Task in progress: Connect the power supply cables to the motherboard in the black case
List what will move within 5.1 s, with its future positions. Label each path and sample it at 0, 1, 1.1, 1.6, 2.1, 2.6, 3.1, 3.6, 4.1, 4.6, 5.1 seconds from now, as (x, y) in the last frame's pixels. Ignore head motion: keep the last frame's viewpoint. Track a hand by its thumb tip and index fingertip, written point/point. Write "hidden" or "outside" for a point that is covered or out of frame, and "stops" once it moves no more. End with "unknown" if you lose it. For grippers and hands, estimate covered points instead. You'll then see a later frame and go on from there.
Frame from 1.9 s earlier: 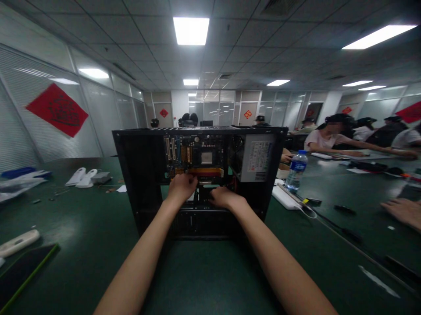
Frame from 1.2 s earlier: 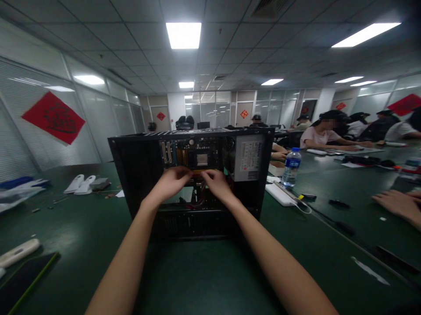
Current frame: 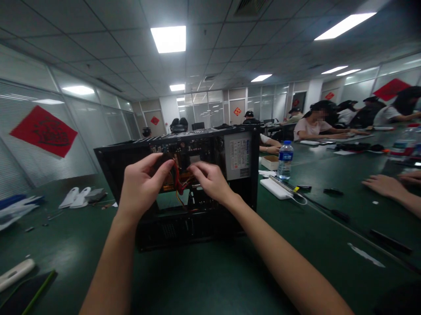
multicolored power cable bundle: (182, 178) (208, 191) (209, 194) (213, 201) (213, 198) (211, 194) (212, 194) (216, 186) (213, 183) (210, 185) (200, 188)
left hand: (175, 163)/(174, 162) (197, 171)/(192, 168) (201, 171)/(195, 168) (215, 204)/(211, 167) (209, 194)/(210, 166) (203, 182)/(204, 166) (203, 181)/(206, 172) (199, 179)/(205, 166) (200, 179)/(205, 172) (198, 179)/(200, 174) (194, 180)/(198, 174)
right hand: (191, 168)/(187, 173) (233, 203)/(217, 200) (232, 214)/(212, 202) (216, 195)/(202, 188) (205, 182)/(204, 184) (205, 174)/(208, 180) (203, 172)/(208, 181) (211, 158)/(216, 170) (208, 156)/(199, 152) (214, 167)/(195, 156) (207, 171)/(199, 167)

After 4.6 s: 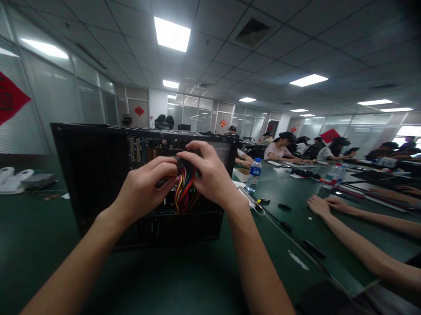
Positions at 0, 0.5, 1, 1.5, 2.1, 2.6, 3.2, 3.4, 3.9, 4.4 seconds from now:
multicolored power cable bundle: (185, 187) (174, 189) (168, 199) (167, 200) (166, 200) (166, 201) (166, 200) (168, 200) stops
left hand: (174, 179)/(177, 175) (169, 180)/(175, 175) (162, 187)/(166, 184) (166, 191)/(168, 187) (165, 191)/(167, 188) (164, 191)/(168, 190) (164, 189)/(166, 188) (167, 192)/(165, 197) stops
right hand: (192, 170)/(175, 156) (184, 173)/(177, 168) (181, 190)/(179, 190) (179, 195)/(177, 193) (179, 196)/(176, 193) (178, 196)/(174, 195) (178, 190)/(174, 187) stops

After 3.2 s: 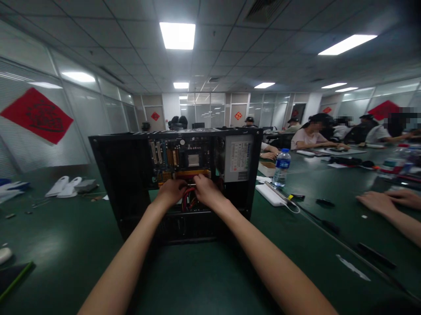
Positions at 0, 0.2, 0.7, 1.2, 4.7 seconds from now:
black computer case: (180, 186) (180, 186) (180, 186) (180, 186) (194, 190)
multicolored power cable bundle: (189, 198) (191, 197) (192, 197) (192, 194) (200, 198)
left hand: (186, 187)/(188, 186) (189, 189)/(188, 194) (189, 191)/(188, 195) (189, 190)/(189, 194) (191, 226)/(191, 210)

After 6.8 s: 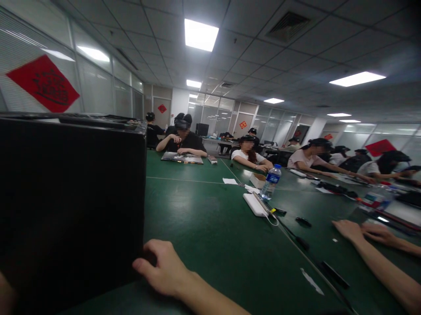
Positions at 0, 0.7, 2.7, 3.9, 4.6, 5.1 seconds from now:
black computer case: (71, 206) (147, 184) (170, 178) (166, 179) stops
multicolored power cable bundle: (175, 192) (175, 192) (175, 192) (187, 196) (192, 182) (188, 183)
right hand: (130, 266)/(141, 263) (192, 209)/(192, 219) unknown

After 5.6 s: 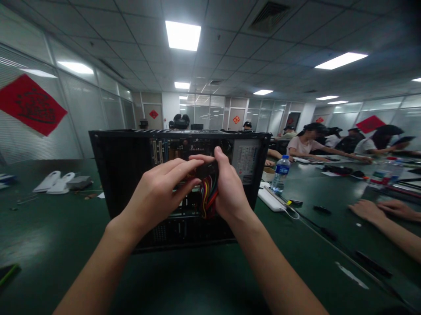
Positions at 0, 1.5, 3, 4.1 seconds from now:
multicolored power cable bundle: (209, 192) (209, 196) (211, 188) (193, 203)
left hand: (196, 181)/(204, 164) (198, 187)/(201, 177) (201, 185)/(208, 183) (190, 193)/(189, 201)
right hand: (218, 144)/(188, 156) (214, 147)/(183, 164) (217, 147)/(210, 150) (202, 194)/(200, 193)

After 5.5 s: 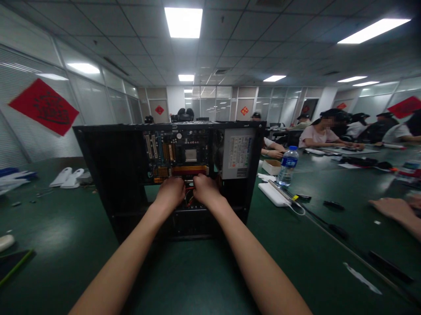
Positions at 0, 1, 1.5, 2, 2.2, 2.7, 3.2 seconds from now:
right hand: (198, 189)/(195, 185) (196, 188)/(195, 184) (196, 176)/(194, 176) (199, 180)/(195, 178) stops

